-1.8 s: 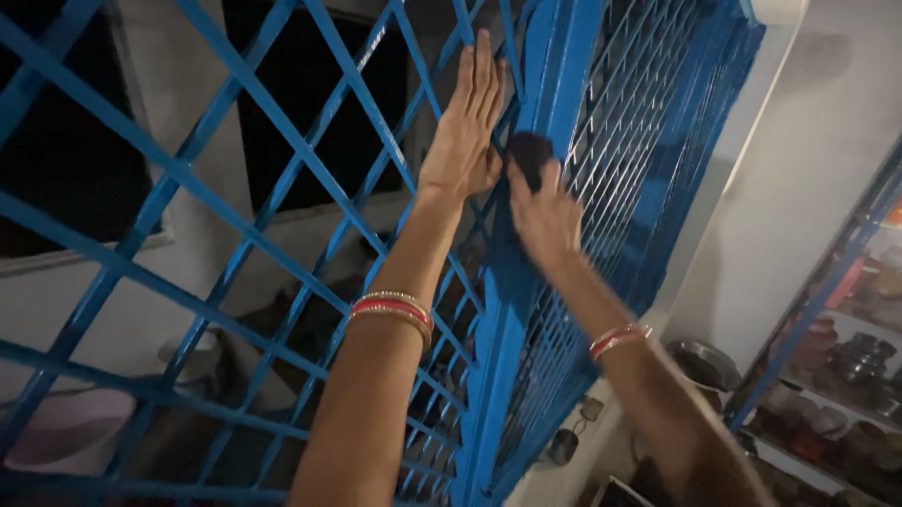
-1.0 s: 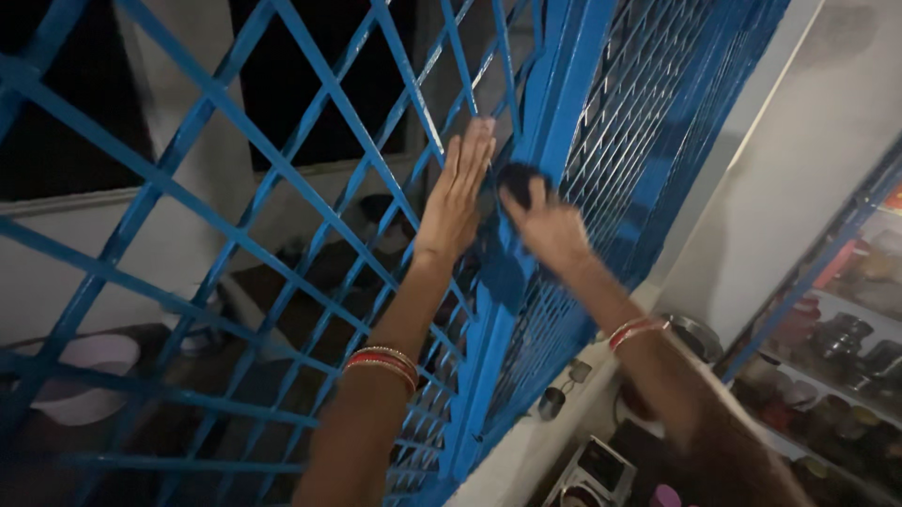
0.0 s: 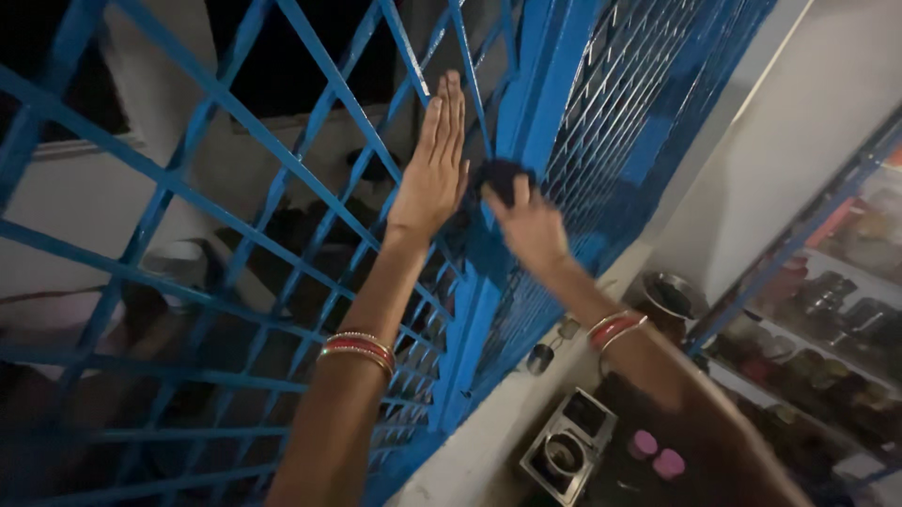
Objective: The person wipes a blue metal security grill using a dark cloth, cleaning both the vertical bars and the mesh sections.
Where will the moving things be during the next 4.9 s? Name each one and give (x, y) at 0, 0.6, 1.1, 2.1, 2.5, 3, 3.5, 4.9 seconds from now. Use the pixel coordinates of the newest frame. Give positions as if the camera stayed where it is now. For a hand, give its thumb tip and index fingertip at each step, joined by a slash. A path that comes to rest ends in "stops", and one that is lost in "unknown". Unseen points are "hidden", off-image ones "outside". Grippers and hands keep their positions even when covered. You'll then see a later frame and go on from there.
dark cloth: (502, 183) (566, 67) (489, 268) (484, 251) (472, 276) (508, 239) (467, 367) (507, 246)
left hand: (470, 156)/(459, 91) (471, 176)/(456, 111) (467, 201)/(462, 142) (429, 312)/(423, 265) (431, 314)/(425, 268) (433, 311)/(425, 269) (427, 305)/(415, 266) (424, 312)/(419, 274)
right hand: (511, 217)/(483, 189) (569, 113)/(547, 69) (496, 296)/(486, 274) (493, 273)/(480, 250) (466, 300)/(466, 284) (501, 277)/(506, 249) (470, 361)/(465, 348) (505, 271)/(511, 238)

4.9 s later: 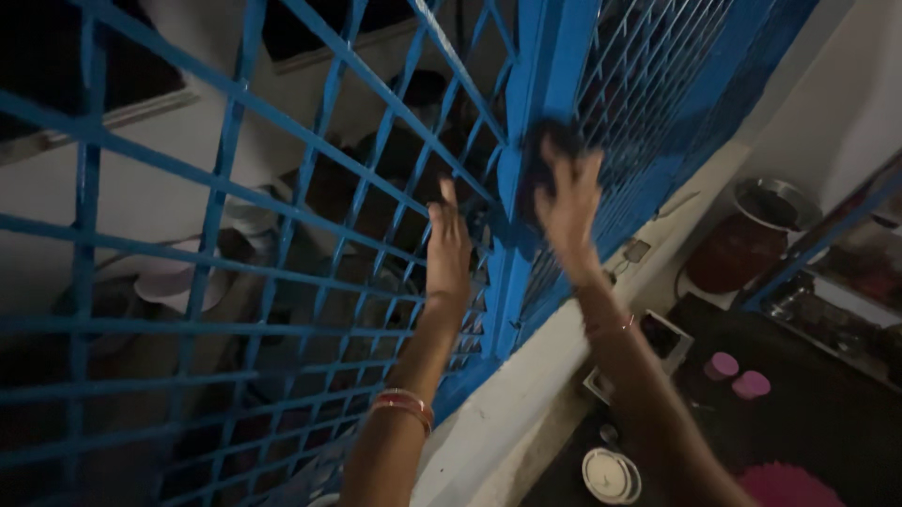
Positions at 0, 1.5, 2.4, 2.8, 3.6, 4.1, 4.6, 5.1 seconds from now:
dark cloth: (544, 158) outside outside outside outside (455, 26) outside (318, 34)
left hand: (452, 241)/(443, 200) (457, 36)/outside outside outside outside outside unknown
right hand: (544, 189)/(548, 147) outside outside outside outside outside outside outside

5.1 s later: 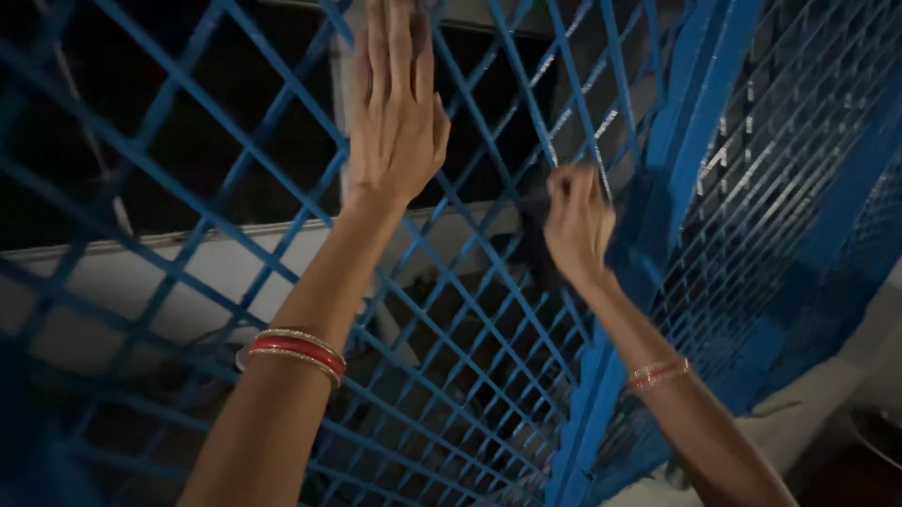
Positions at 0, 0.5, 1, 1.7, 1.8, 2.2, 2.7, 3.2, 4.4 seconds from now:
dark cloth: (538, 225) (489, 174) (471, 165) (470, 284) (462, 278) (207, 38) (435, 290) (171, 66) (180, 229)
left hand: (432, 97)/(414, 25) (405, 82)/(366, 7) (353, 95)/(303, 17) (263, 73)/outside (264, 73)/outside (202, 104)/(122, 14) (215, 117)/(124, 25) (111, 176)/(19, 78) (53, 238)/outside
right hand: (554, 180)/(564, 176) (502, 201)/(490, 180) (471, 191)/(473, 165) (479, 299)/(475, 281) (475, 281)/(466, 265) (213, 15)/outside (444, 283)/(431, 273) (199, 104)/(146, 78) (221, 254)/(163, 241)

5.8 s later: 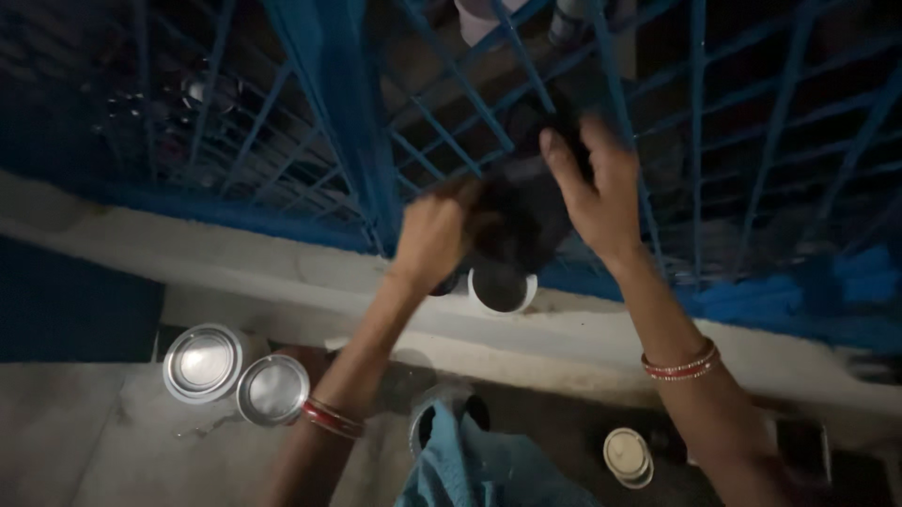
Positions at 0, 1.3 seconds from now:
dark cloth: (524, 197) (502, 284)
left hand: (490, 216)/(482, 186) (499, 292)/(501, 262)
right hand: (547, 137)/(555, 145) (507, 274)/(508, 271)

